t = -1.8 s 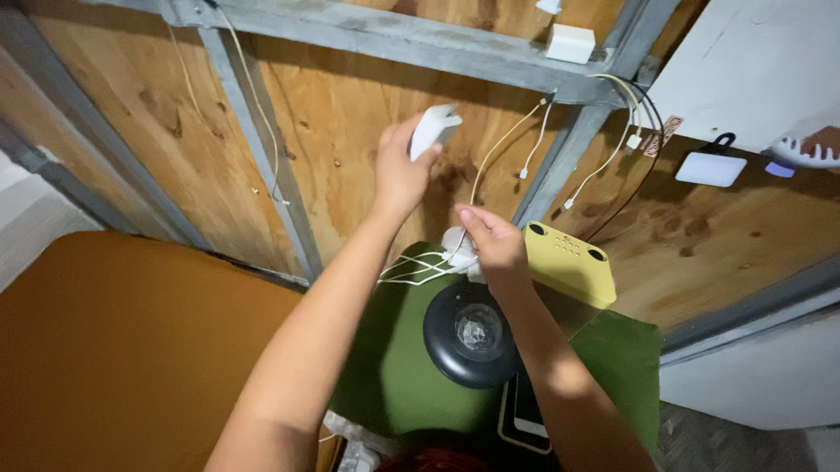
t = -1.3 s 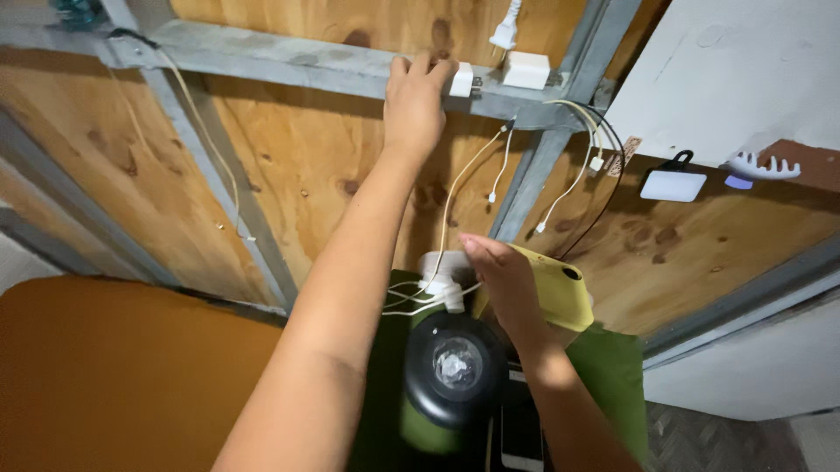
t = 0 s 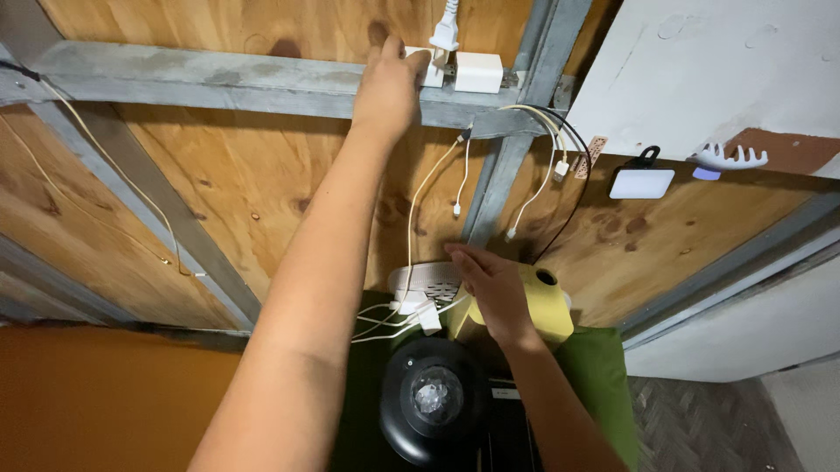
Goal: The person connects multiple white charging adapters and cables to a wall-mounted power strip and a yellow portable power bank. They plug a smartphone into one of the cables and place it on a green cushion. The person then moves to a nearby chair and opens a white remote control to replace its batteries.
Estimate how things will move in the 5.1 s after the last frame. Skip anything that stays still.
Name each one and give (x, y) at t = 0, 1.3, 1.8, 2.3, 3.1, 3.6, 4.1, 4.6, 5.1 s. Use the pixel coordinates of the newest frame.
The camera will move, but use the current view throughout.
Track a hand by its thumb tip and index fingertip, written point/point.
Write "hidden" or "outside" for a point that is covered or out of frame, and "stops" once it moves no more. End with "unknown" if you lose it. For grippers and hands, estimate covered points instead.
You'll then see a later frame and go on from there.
white charging cable: (407, 325) (409, 162) (435, 110) (530, 64) (540, 109) (519, 104) stops
left hand: (414, 80)/(425, 60) (333, 267)/(340, 268) (375, 191)/(378, 171) (418, 167)/(437, 127) (450, 166)/(461, 133) (397, 203)/(406, 181) (354, 281)/(359, 269) (325, 317)/(331, 303) (336, 321)/(341, 310)
right hand: (459, 259)/(448, 252) (558, 37)/(562, 24) (693, 1)/outside (797, 28)/(803, 14) (640, 227)/(648, 215) (577, 233)/(590, 219) (431, 304)/(433, 304) (427, 308)/(431, 305) (412, 300)/(412, 308)

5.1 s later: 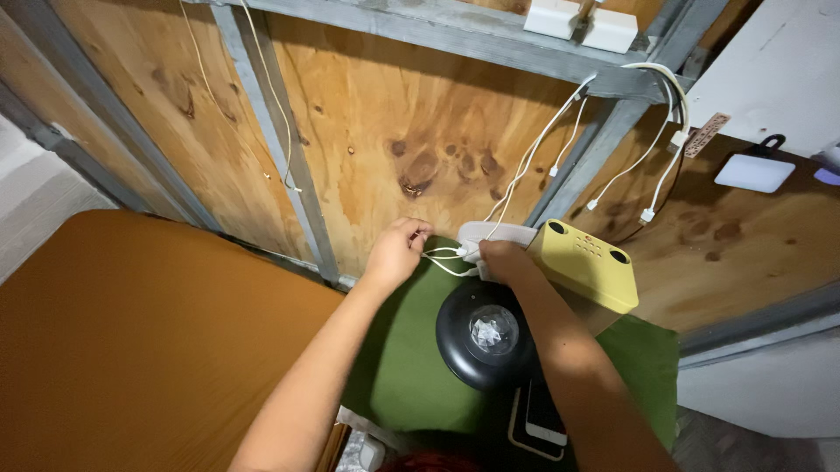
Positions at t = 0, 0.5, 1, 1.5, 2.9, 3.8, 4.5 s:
small white charging adapter: (475, 252) (484, 243) (488, 222) (492, 216) (517, 138) (489, 11) (483, 1)
white USB cable: (441, 253) (451, 251) (465, 242) (469, 232) (435, 164) (431, 111) (433, 100)
left hand: (423, 235)/(428, 228) (444, 243)/(449, 232) (471, 233)/(474, 235) (475, 227)/(476, 229) (453, 162)/(454, 148) (445, 109)/(446, 91) (447, 98)/(448, 79)
right hand: (480, 250)/(477, 257) (484, 254)/(483, 236) (491, 220)/(488, 197) (499, 208)/(490, 191) (521, 157)/(532, 116) (499, 28)/(492, 9) (498, 17)/(487, 6)

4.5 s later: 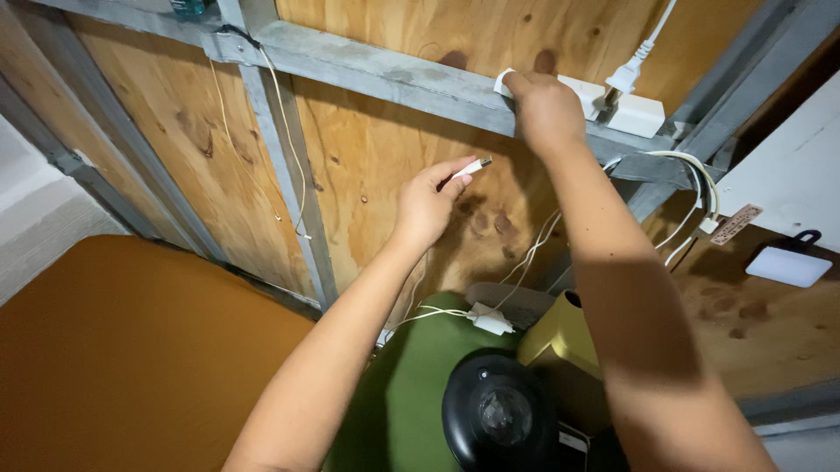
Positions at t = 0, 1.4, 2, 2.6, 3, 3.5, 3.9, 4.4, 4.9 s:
white USB cable: (453, 177) (563, 138) (735, 128) (737, 184) (702, 208) (687, 182) (668, 164) stops
left hand: (468, 178)/(470, 159) (490, 206)/(485, 204) (606, 145)/(605, 138) (674, 146)/(679, 143) (657, 165)/(672, 162) (620, 201)/(633, 193) (510, 267)/(516, 264) (489, 332)/(503, 330) (468, 316)/(472, 310)
right hand: (523, 100)/(512, 88) (838, 71)/(836, 75) outside outside (763, 361)/(766, 344) (682, 341)/(689, 341) (678, 326)/(678, 324) (649, 297)/(653, 285) (550, 296)/(554, 286)

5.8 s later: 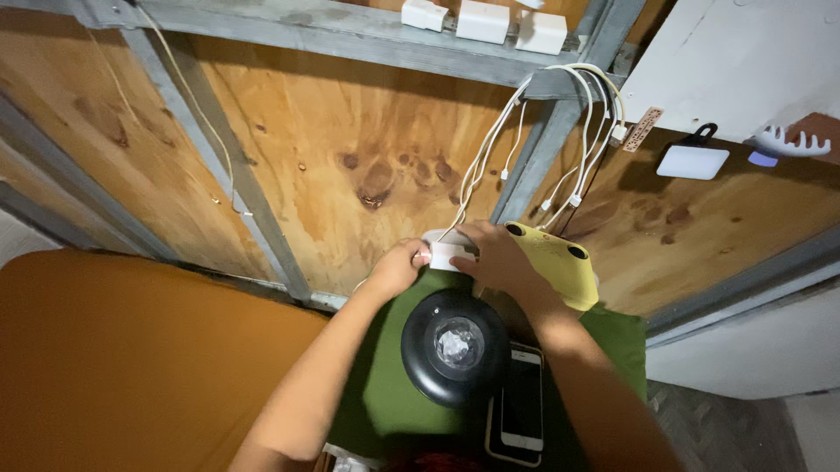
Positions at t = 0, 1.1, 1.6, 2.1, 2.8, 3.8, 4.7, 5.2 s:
large white charging adapter: (449, 256) (456, 219) (467, 211) (452, 140) (350, 18) (341, 2) (349, 4) (349, 4)
thin white USB cable: (415, 258) (412, 242) (403, 228) (372, 193) (314, 138) (288, 112) (418, 87) (498, 140)
left hand: (425, 259)/(425, 255) (423, 237)/(424, 225) (418, 223)/(421, 208) (381, 190)/(382, 177) (329, 147)/(328, 132) (308, 125)/(305, 107) (349, 169)/(348, 165) (398, 138)/(399, 129)
right hand: (455, 261)/(460, 227) (453, 249)/(456, 196) (464, 243)/(468, 191) (459, 168)/(462, 120) (355, 42)/(355, 0) (341, 15)/outside (546, 13)/outside (645, 172)/(645, 164)

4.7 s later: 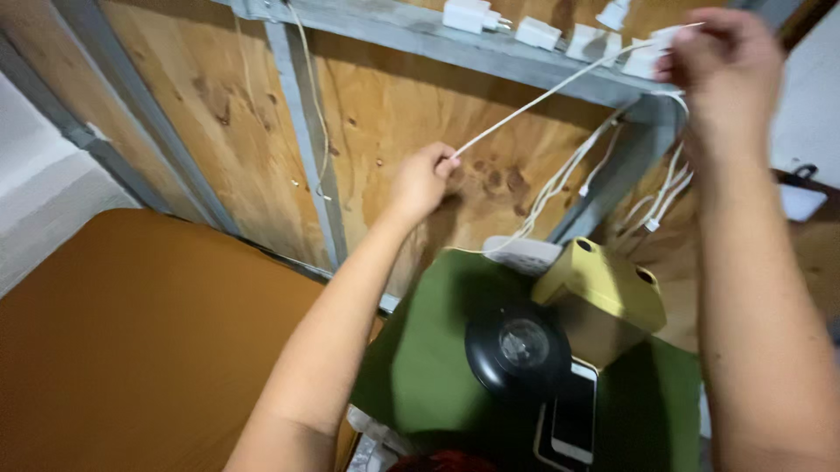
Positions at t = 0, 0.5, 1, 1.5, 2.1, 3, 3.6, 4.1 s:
thin white USB cable: (551, 92) (605, 148) (663, 151) (665, 96) (715, 62) (713, 98) (716, 103) (578, 179)
left hand: (454, 161)/(452, 157) (512, 137)/(514, 129) (624, 135)/(626, 129) (605, 127)/(608, 120) (623, 94)/(632, 84) (618, 115)/(635, 87) (600, 148)/(607, 125) (586, 216)/(573, 187)
right hand: (683, 37)/(695, 16) (742, 199)/(742, 192) (691, 174)/(692, 161) (699, 98)/(695, 89) (763, 64)/(767, 56) (746, 130)/(749, 128) (721, 159)/(731, 144) (644, 210)/(658, 188)

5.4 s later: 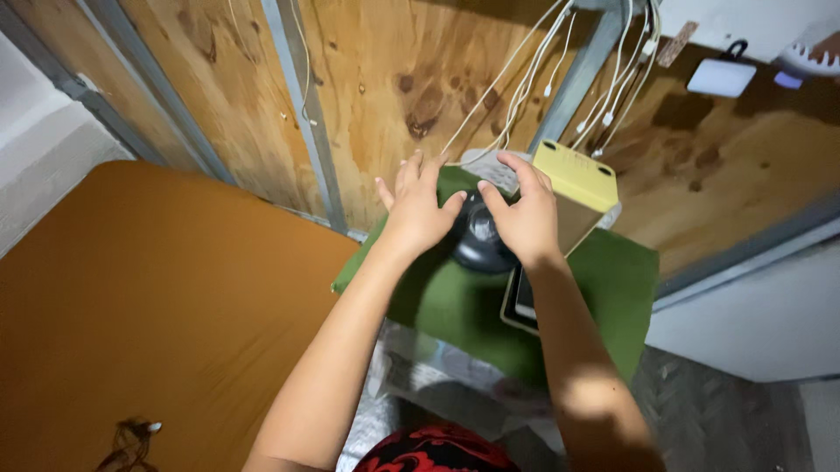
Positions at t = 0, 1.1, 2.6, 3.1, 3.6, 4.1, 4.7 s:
left hand: (463, 201)/(441, 155) (444, 257)/(411, 213) outside unknown
right hand: (485, 187)/(501, 157) (458, 250)/(470, 208) outside unknown

